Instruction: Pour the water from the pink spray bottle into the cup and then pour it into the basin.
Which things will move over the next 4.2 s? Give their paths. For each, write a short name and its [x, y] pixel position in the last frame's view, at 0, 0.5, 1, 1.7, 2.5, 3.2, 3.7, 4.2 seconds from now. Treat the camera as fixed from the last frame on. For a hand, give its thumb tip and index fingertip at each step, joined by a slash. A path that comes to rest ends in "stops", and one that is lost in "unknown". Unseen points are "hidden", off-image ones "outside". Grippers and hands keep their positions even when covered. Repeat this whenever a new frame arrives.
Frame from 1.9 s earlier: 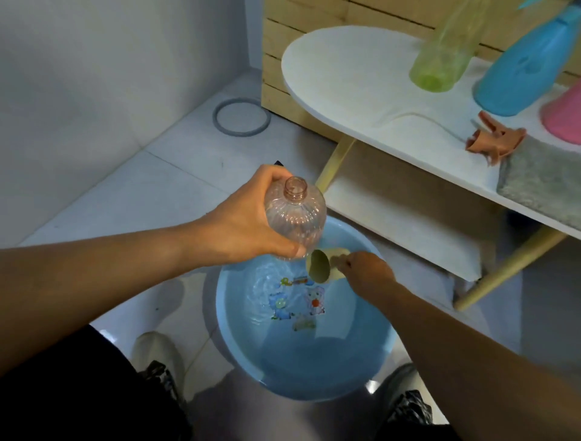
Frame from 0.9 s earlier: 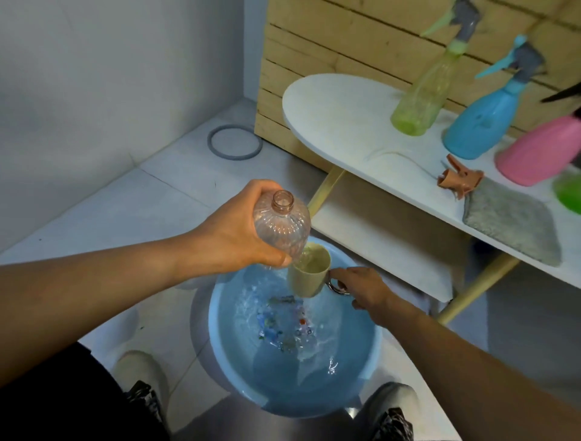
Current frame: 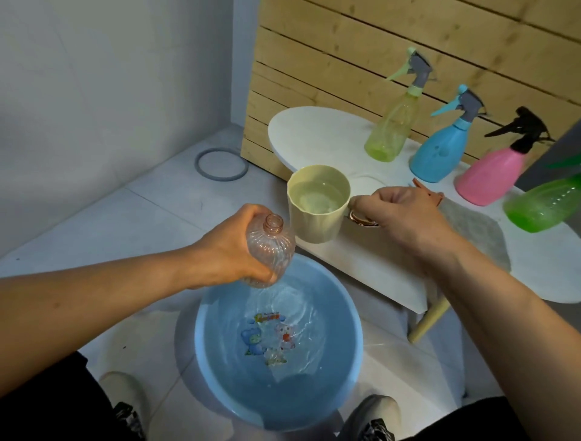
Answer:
cream cup with gold ring handle: [319, 204] [310, 207] [309, 206] [308, 206] stops
right hand: [349, 197]/[365, 215] [345, 200]/[369, 221] [345, 197]/[361, 218] [343, 196]/[360, 217] [340, 194]/[358, 215] [340, 194]/[357, 212] stops

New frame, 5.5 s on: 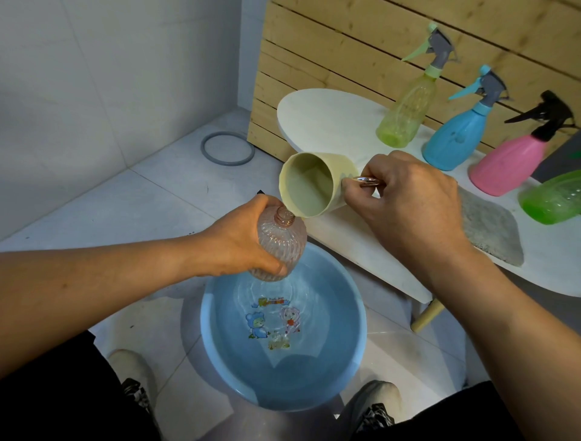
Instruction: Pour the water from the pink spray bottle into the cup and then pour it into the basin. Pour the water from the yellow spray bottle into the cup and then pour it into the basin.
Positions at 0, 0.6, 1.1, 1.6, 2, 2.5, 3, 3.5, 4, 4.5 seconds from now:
clear pink ribbed bottle: [281, 240] [282, 240] [277, 226] [274, 211] [278, 209] [289, 209] [292, 188] [297, 189] [299, 191] [367, 143]
cream cup with gold ring handle: [316, 184] [313, 183] [334, 187] [327, 231] [330, 219] [352, 158] [317, 111] [314, 115] [314, 106] [314, 106]
left hand: [288, 272]/[286, 205] [288, 272]/[286, 205] [288, 253]/[283, 189] [290, 238]/[278, 175] [295, 235]/[282, 169] [303, 236]/[296, 169] [309, 215]/[298, 149] [310, 214]/[302, 151] [311, 217]/[306, 158] [382, 168]/[372, 107]
right hand: [351, 173]/[369, 191] [351, 177]/[371, 197] [373, 185]/[367, 206] [341, 235]/[351, 238] [364, 251]/[360, 253] [387, 169]/[383, 192] [350, 114]/[342, 129] [345, 118]/[338, 131] [382, 104]/[386, 113] [430, 161]/[453, 185]

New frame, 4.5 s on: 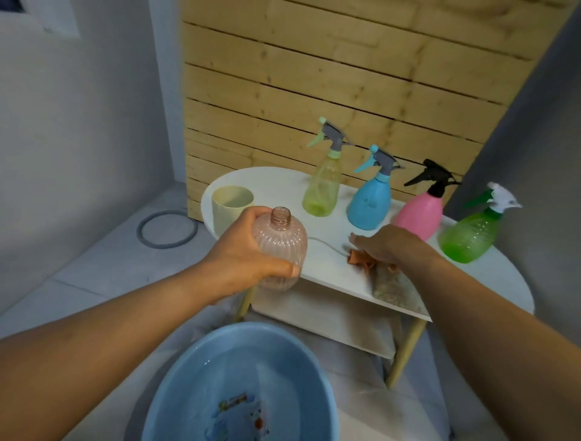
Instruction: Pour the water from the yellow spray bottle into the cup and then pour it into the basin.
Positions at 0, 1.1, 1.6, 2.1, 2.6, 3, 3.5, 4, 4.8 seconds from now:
clear pink ribbed bottle: [280, 247] [281, 254] [273, 246] [265, 246] [268, 267] [263, 284] [266, 257] [259, 243] [271, 238]
salmon pink spray head with tube: [363, 260] [364, 223] [397, 108] [326, 111] [253, 194] [249, 221] [252, 175] [251, 153] [281, 149]
left hand: [297, 271]/[277, 212] [299, 275]/[275, 216] [292, 267]/[268, 210] [284, 273]/[258, 204] [285, 299]/[274, 228] [282, 309]/[279, 222] [292, 277]/[260, 208] [293, 259]/[252, 190] [306, 249]/[263, 184]
right hand: [351, 234]/[377, 251] [352, 227]/[362, 231] [368, 126]/[406, 114] [324, 142]/[343, 101] [272, 232]/[262, 201] [268, 252]/[252, 222] [243, 209]/[265, 212] [240, 190]/[273, 188] [239, 182]/[282, 184]

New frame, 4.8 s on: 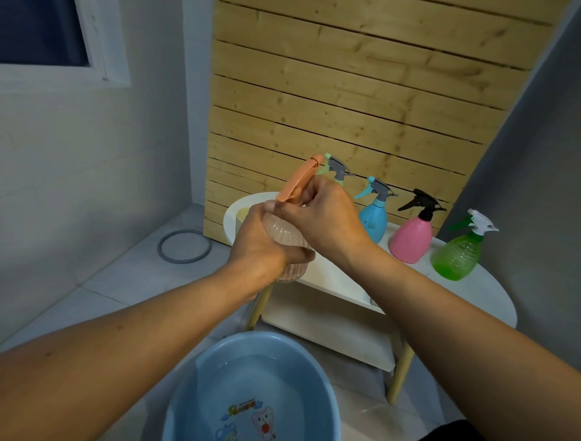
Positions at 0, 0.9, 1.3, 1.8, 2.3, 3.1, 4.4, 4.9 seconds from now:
clear pink ribbed bottle: [288, 245] [285, 240] [307, 218] [309, 175] [296, 155] [282, 194] [280, 203] [280, 203]
salmon pink spray head with tube: [300, 181] [295, 180] [318, 156] [321, 111] [303, 111] [283, 161] [281, 166] [281, 166]
clear yellow bottle: [329, 217] [329, 217] [329, 217] [329, 217] [329, 217] [329, 217] [326, 214] [324, 186]
gray and light green spray head with tube: [337, 168] [337, 168] [337, 168] [337, 168] [337, 168] hidden [330, 167] [335, 124]
left hand: [314, 253]/[283, 204] [312, 238]/[277, 206] [327, 238]/[292, 190] [326, 192]/[305, 150] [317, 168]/[303, 144] [285, 206]/[281, 186] [294, 192]/[288, 185] [333, 191]/[320, 169]
right hand: [268, 202]/[298, 204] [278, 200]/[285, 198] [304, 183]/[305, 178] [322, 118]/[324, 108] [295, 110]/[302, 105] [279, 160]/[283, 155] [325, 180]/[334, 173] [324, 141]/[331, 134]

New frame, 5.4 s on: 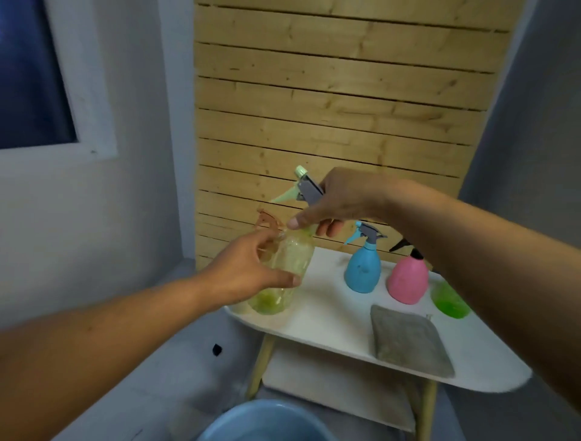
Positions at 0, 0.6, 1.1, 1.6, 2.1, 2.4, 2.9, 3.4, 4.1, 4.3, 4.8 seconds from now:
cream cup with gold ring handle: [243, 289] [243, 289] [243, 289] [243, 289] [243, 289] [243, 289] [243, 289] [243, 289] [243, 289] [243, 289] [241, 275]
clear yellow bottle: [282, 272] [255, 427] [249, 430] [250, 411] [244, 415] [244, 423] [228, 399] [242, 393] [249, 382] [250, 385] [236, 380]
gray and light green spray head with tube: [308, 190] [297, 358] [305, 367] [302, 362] [300, 357] [304, 347] [355, 299] [365, 320] [340, 336] stops
left hand: [302, 283]/[285, 235] outside/[263, 378] outside/[259, 391] outside/[253, 382] [246, 436]/[248, 386] [244, 417]/[255, 388] [242, 427]/[235, 367] [258, 422]/[244, 364] [266, 406]/[248, 352] [263, 410]/[248, 355] [248, 403]/[233, 350]
right hand: [287, 223]/[311, 222] [284, 389]/[295, 375] [284, 393]/[295, 390] [279, 381]/[290, 379] [287, 385]/[290, 364] [290, 371]/[293, 353] [342, 296]/[344, 302] [361, 314]/[358, 325] [313, 286]/[315, 288] [273, 278]/[279, 284] [270, 267]/[272, 281]

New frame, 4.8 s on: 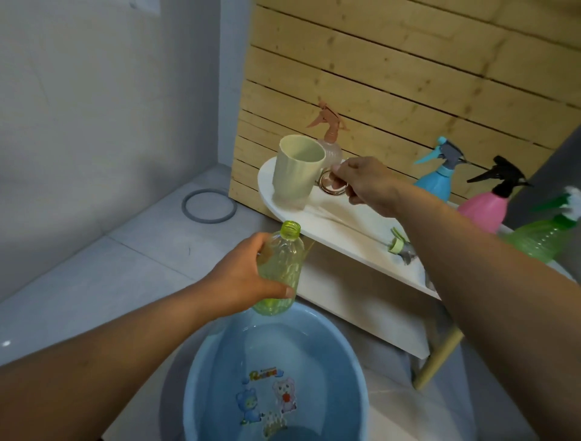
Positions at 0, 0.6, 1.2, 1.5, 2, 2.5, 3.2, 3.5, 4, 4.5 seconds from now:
cream cup with gold ring handle: [298, 169] [313, 277] [302, 367] [309, 371] [287, 382] [313, 319] [334, 282] [327, 279] [317, 277] [314, 278]
clear yellow bottle: [279, 271] [263, 327] [250, 345] [250, 348] [250, 344] [252, 302] [276, 319] [271, 318] stops
left hand: [294, 292]/[283, 241] [270, 356]/[273, 298] [255, 369]/[259, 316] [254, 374]/[258, 320] [253, 366]/[258, 315] [262, 327]/[264, 270] [283, 345]/[286, 291] [281, 345]/[280, 287] [279, 345]/[276, 285] [277, 346]/[274, 289]
right hand: [334, 165]/[333, 181] [341, 269]/[353, 292] [319, 362]/[322, 362] [325, 381]/[321, 370] [308, 381]/[315, 398] [337, 311]/[355, 325] [364, 271]/[381, 285] [356, 265]/[374, 283] [348, 263]/[365, 279] [344, 263]/[365, 282]

